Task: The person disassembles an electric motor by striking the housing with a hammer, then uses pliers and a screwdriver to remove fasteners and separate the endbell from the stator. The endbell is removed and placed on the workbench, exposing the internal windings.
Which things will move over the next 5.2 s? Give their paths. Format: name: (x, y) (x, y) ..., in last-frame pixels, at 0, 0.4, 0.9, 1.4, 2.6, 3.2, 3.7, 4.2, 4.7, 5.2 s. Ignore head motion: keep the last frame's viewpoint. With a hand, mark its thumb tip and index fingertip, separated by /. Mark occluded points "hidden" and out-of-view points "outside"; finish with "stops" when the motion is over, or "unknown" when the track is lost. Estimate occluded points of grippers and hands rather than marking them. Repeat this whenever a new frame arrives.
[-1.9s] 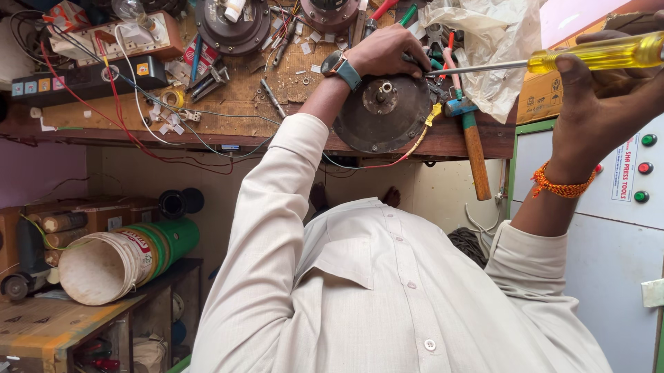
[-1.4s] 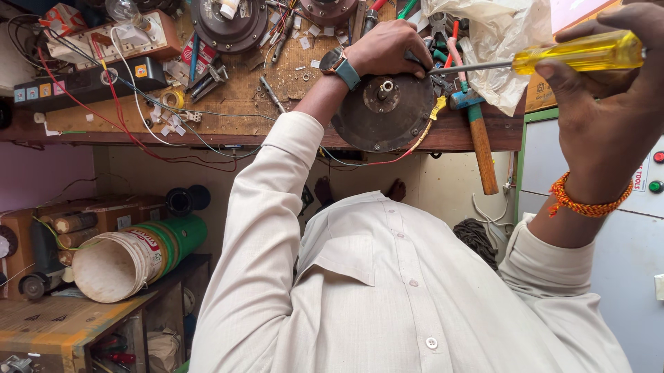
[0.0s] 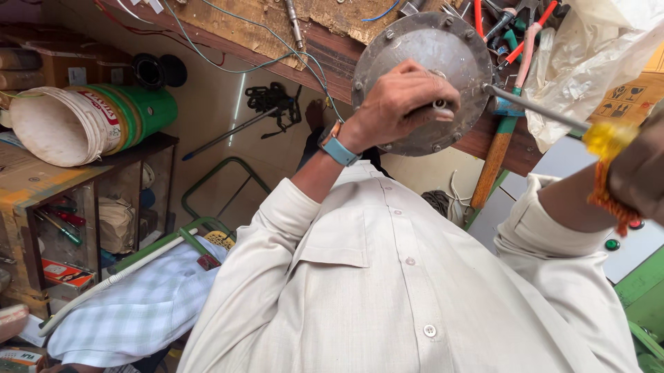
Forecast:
round grey metal motor with shaft: (423, 83) (419, 87) (421, 84) (412, 70) (424, 87) (421, 83) (419, 76) (419, 78) (415, 74) (410, 70)
long yellow-handled screwdriver: (596, 100) (602, 73) (607, 103) (581, 175) (636, 69) (615, 71) outside outside outside outside
left hand: (451, 118)/(454, 101) (446, 103)/(446, 87) (379, 54)/(362, 19) (457, 8)/outside (493, 28)/(509, 10) (446, 106)/(444, 98) (445, 98)/(453, 72) (427, 87)/(445, 72) (433, 85)/(438, 59) (424, 73)/(430, 42)

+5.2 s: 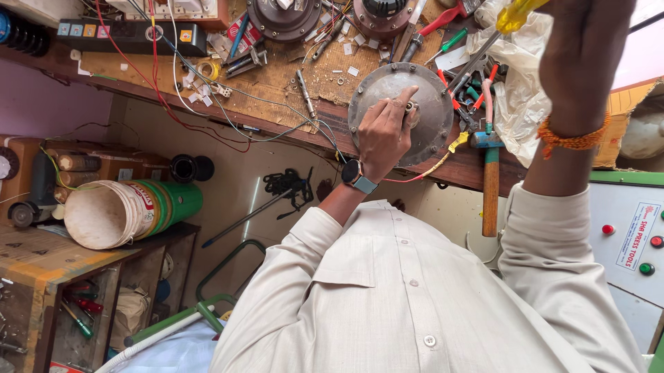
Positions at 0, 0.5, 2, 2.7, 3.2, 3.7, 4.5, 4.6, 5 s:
round grey metal motor with shaft: (403, 114) (408, 108) (415, 104) (411, 113) (411, 116) (411, 116) (413, 113) stops
long yellow-handled screwdriver: (501, 29) (544, 100) (459, 39) stops
left hand: (414, 110)/(413, 84) (413, 112)/(412, 87) (382, 152)/(364, 116) (374, 160)/(382, 72) (367, 113)/(371, 97) (365, 109)/(361, 93) (367, 103)/(366, 94) (374, 104)/(360, 96) (368, 103)/(366, 92)
right hand: (578, 5)/(584, 13) (622, 106)/(635, 113) (424, 55)/(422, 88) (492, 73)/(486, 101) (467, 75)/(467, 86) (441, 75)/(450, 71) (443, 75)/(458, 68) (445, 76)/(456, 70) (449, 77)/(446, 76)

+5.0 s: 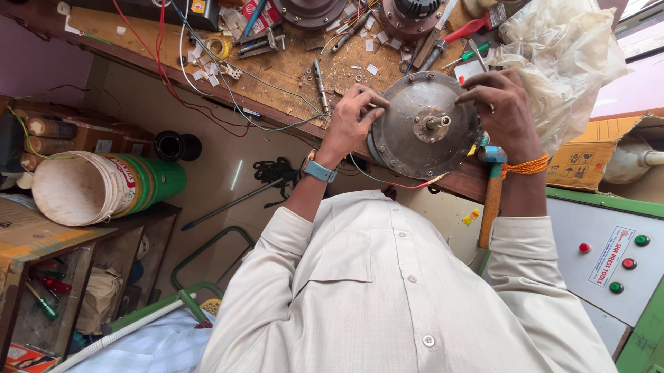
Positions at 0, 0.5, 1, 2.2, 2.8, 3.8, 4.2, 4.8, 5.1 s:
bunch of small dark screws: hidden hidden hidden hidden (492, 157) (464, 186) (466, 188) (456, 187) (448, 180)
left hand: (383, 112)/(383, 101) (386, 111)/(382, 102) (388, 110)/(377, 101) (414, 177)/(432, 174) (428, 188)/(422, 169) (414, 182)/(418, 162) (412, 177)/(417, 165) (423, 178)/(421, 165) (460, 198)/(466, 185)
right hand: (465, 98)/(463, 96) (468, 95)/(478, 87) (466, 101)/(463, 92) (475, 103)/(472, 98) (513, 153)/(502, 148) (483, 173)/(471, 175) (487, 178)/(473, 180) (476, 176)/(464, 178) (471, 177)/(454, 176)

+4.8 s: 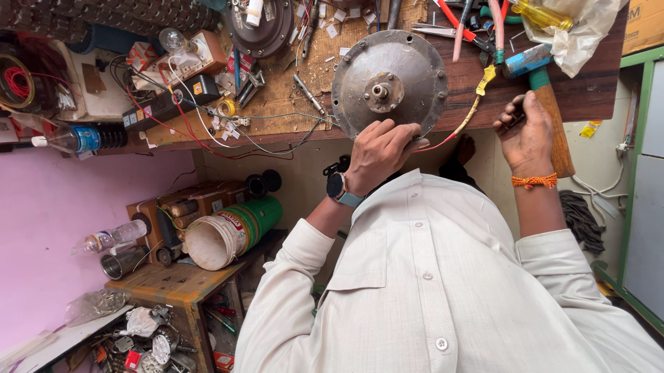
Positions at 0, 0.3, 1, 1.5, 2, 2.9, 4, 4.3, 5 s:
round grey metal motor with shaft: (388, 88) (388, 85) (388, 85) (388, 85) (389, 78) (404, 94) (380, 99) (383, 98) (371, 113)
blue-headed hammer with wooden handle: (548, 107) (548, 107) (548, 107) (548, 107) (548, 107) hidden (516, 61) outside (519, 89)
bunch of small dark screws: (511, 118) (485, 119) hidden hidden hidden hidden hidden hidden hidden
left hand: (427, 143)/(418, 131) (487, 144)/(487, 126) (361, 157)/(360, 142) (370, 157)/(365, 144) (384, 144)/(374, 119) (403, 144)/(382, 48) (403, 140)/(367, 52) (409, 135)/(365, 56) (398, 154)/(355, 83)
right hand: (533, 92)/(519, 102) (514, 103)/(490, 112) (407, 26)/(412, 15) outside (390, 46)/(410, 64) (512, 29)/(508, 34) (511, 88)/outside outside (509, 96)/(556, 4)

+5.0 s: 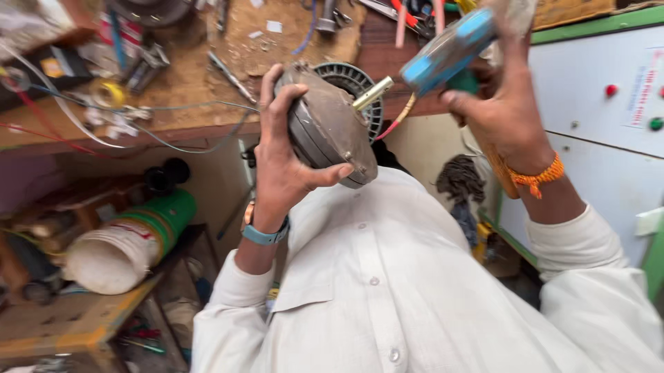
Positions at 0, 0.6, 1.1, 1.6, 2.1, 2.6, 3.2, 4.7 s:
round grey metal motor with shaft: (330, 124) (323, 132) (330, 135) (337, 135) (334, 136) (319, 135) (369, 100) (350, 94)
blue-headed hammer with wooden handle: (472, 98) (562, 107) (538, 92) (501, 94) (462, 126) (493, 142) (449, 91) (449, 99)
left hand: (361, 167)/(307, 88) (357, 174)/(288, 107) (365, 174)/(299, 106) (371, 180)/(294, 102) (366, 180)/(305, 99) (325, 193)/(268, 106) (337, 160)/(318, 87) (322, 142)/(291, 64)
right hand: (455, 100)/(499, 12) (515, 62)/outside (497, 46)/outside (468, 66)/outside (454, 91)/(498, 13) (482, 105)/(510, 80) (447, 60)/(477, 36) (354, 107)/(349, 81)

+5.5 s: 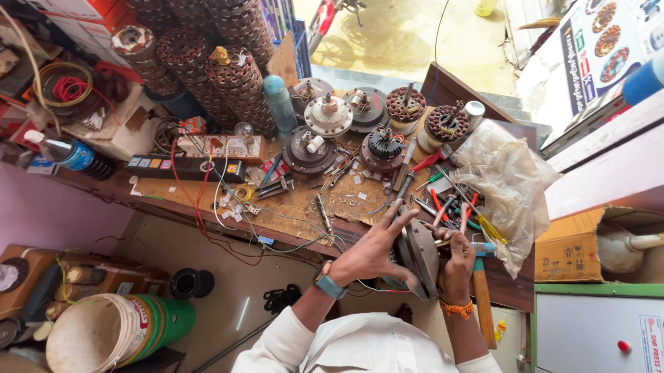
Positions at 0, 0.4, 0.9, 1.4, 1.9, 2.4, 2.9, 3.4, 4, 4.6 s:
round grey metal motor with shaft: (418, 254) (424, 254) (429, 256) (421, 260) (427, 259) (420, 265) (398, 263) (408, 264) (419, 263) (421, 263)
blue-headed hammer with wooden handle: (481, 290) (481, 290) (478, 277) (558, 312) (541, 272) (492, 272) (486, 308) (485, 248) stops
left hand: (412, 287)/(413, 210) (427, 277)/(422, 205) (432, 285)/(426, 223) (421, 303)/(415, 218) (435, 300)/(422, 216) (429, 303)/(414, 225) (394, 304)/(386, 227) (372, 309)/(358, 242) (390, 313)/(387, 243) (374, 296)/(400, 230)
right hand: (459, 234)/(442, 238) (464, 236)/(444, 236) (463, 268)/(501, 252) (536, 293)/(580, 281) (526, 259)/(570, 239) (491, 271)/(528, 244) (472, 290)/(494, 272) (447, 254)/(452, 239) (451, 254)/(451, 243) (447, 254)/(467, 240)

